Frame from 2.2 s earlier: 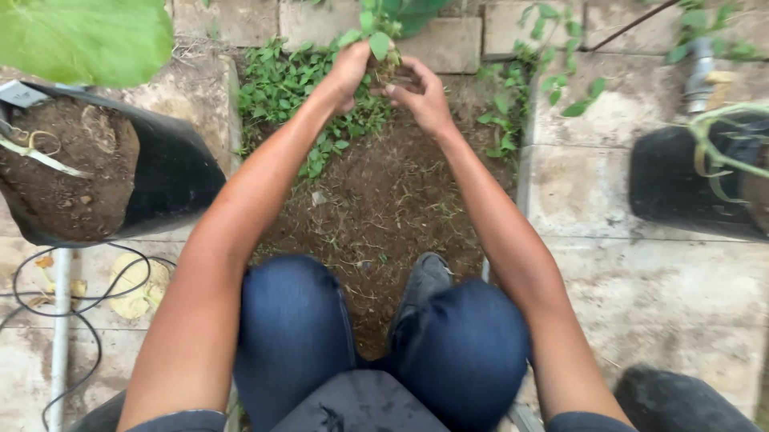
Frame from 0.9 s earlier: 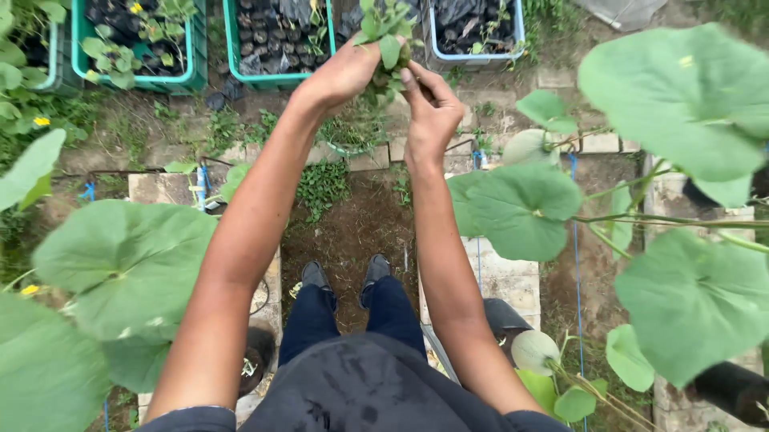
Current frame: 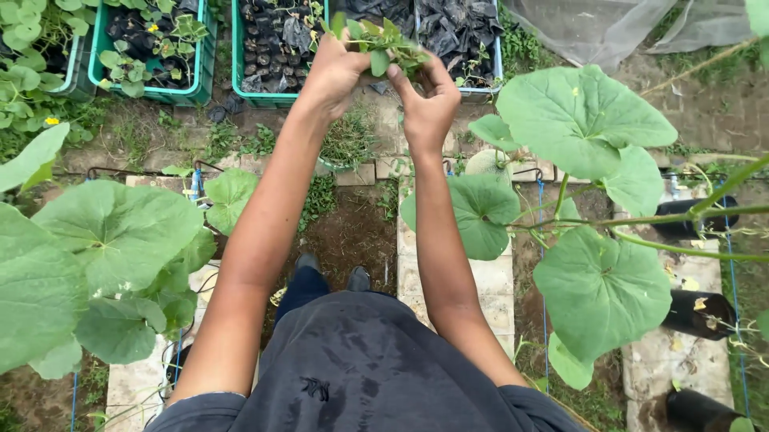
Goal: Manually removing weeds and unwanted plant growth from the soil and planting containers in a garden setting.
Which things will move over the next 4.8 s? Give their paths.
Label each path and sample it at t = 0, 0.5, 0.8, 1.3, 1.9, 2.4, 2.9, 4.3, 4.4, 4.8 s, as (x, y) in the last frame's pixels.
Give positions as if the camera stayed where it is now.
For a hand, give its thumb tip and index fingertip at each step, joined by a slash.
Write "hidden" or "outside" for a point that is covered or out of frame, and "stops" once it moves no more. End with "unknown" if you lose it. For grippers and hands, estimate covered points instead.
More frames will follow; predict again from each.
leafy green weed bunch: (382, 50) (364, 11) (354, 39) (357, 79) (352, 122) (352, 116) hidden hidden hidden hidden
left hand: (384, 53)/(385, 39) (343, 13)/outside (327, 29)/(334, 22) (339, 80)/(344, 72) (343, 123)/(344, 117) (345, 134)/(344, 126) (348, 123)/(347, 113) (345, 196)/(341, 176) (342, 203)/(340, 183) (329, 228)/(328, 204)
right hand: (391, 69)/(408, 44) (377, 31)/(384, 22) (366, 49)/(374, 43) (368, 89)/(376, 87) (359, 130)/(364, 122) (358, 139)/(362, 127) (359, 131)/(364, 117) (402, 204)/(402, 186) (404, 210)/(404, 194) (395, 231)/(398, 215)

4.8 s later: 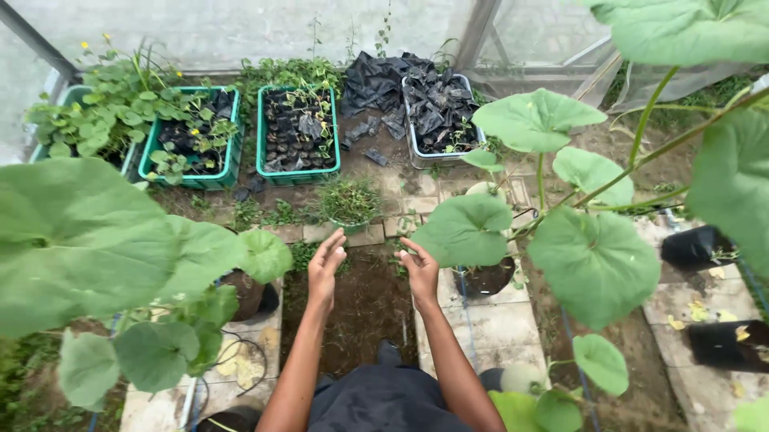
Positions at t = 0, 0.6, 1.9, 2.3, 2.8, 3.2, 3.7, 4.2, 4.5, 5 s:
left hand: (341, 249)/(339, 230) (311, 290)/(314, 272) (347, 267)/(350, 257) (343, 262)/(344, 253) (330, 264)/(328, 256) (325, 264)/(325, 258) (332, 269)/(327, 261) (353, 258)/(341, 249) (347, 251)/(338, 244) (339, 249)/(335, 246)
right hand: (401, 252)/(402, 238) (369, 298)/(371, 283) (369, 262)/(369, 251) (369, 259)/(369, 250) (361, 267)/(360, 261) (348, 261)/(346, 256) (349, 257)/(348, 251) (356, 262)/(355, 256) stops

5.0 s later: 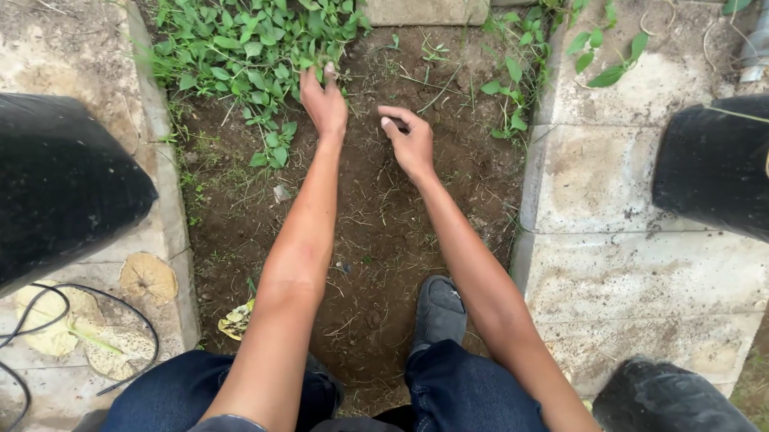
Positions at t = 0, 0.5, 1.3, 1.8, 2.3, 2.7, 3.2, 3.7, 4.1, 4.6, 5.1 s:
leafy weed clump with soil-covered roots: (322, 50) (322, 50) (326, 55) (327, 53) (317, 60) (316, 58) (345, 11) outside hidden hidden hidden
left hand: (330, 68)/(320, 56) (350, 61)/(314, 55) (340, 68)/(334, 71) (338, 60)/(331, 73) (329, 59)/(334, 91) (340, 64)/(338, 94) (366, 18)/(341, 27) outside unknown
right hand: (384, 121)/(381, 107) (374, 130)/(370, 117) (358, 143)/(354, 129) (361, 147)/(357, 131) (365, 146)/(361, 130) (368, 132)/(367, 113) (412, 102)/(415, 74) outside unknown

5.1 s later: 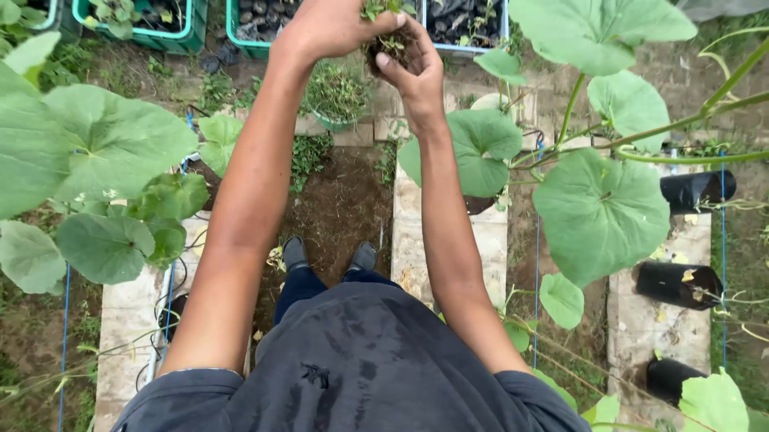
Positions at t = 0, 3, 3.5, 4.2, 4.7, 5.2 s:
leafy weed clump with soil-covered roots: (384, 22) outside outside outside outside outside
right hand: (379, 55)/(396, 11) (370, 36)/outside (361, 24)/(349, 27) (358, 27)/outside (361, 23)/(359, 7) (364, 33)/(364, 27)

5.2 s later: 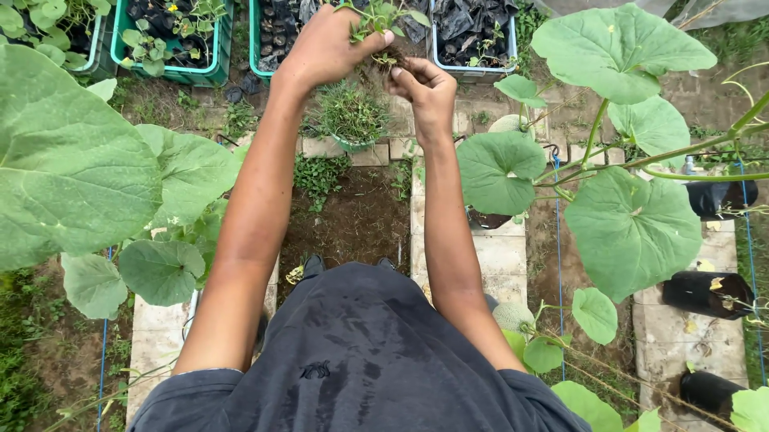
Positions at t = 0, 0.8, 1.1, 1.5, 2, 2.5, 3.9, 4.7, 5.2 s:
leafy weed clump with soil-covered roots: (382, 30) (382, 33) (390, 34) (406, 36) (409, 37) (402, 48) (382, 103) (363, 107) (363, 107)
left hand: (387, 41)/(351, 48) (384, 57)/(367, 51) (382, 65)/(375, 50) (387, 72)/(387, 42) (384, 64)/(376, 11) (358, 68)/(360, 42) (361, 63)/(359, 52) (361, 87)/(353, 71) (362, 102)/(360, 91)
right hand: (396, 69)/(396, 64) (398, 77)/(401, 65) (404, 71)/(404, 49) (380, 61)/(391, 40) (390, 41)/(401, 29) (393, 45)/(403, 35) (387, 66)/(390, 62) (367, 106)/(376, 85) (365, 102)/(371, 82)

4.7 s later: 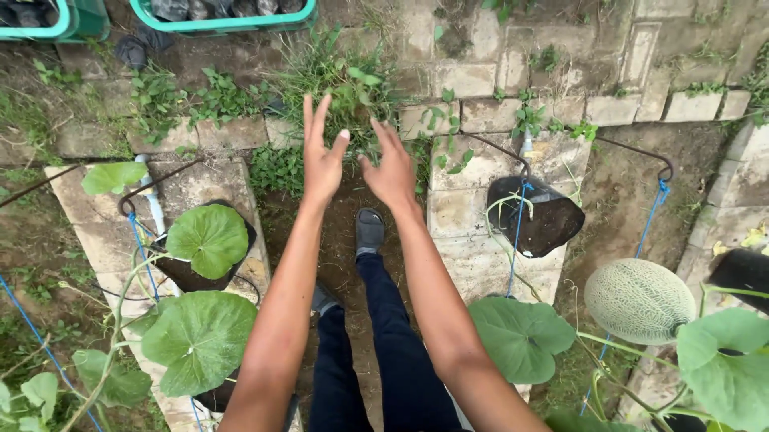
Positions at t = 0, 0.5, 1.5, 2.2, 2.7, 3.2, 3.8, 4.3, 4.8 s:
left hand: (348, 130)/(329, 94) (353, 191)/(347, 164) outside outside outside outside (336, 379)/(350, 368) (330, 262)/(337, 252) (329, 200)/(335, 190)
right hand: (362, 158)/(376, 115) (359, 201)/(366, 164) outside outside outside outside (393, 411)/(398, 391) (368, 274)/(368, 259) (374, 201)/(373, 189)

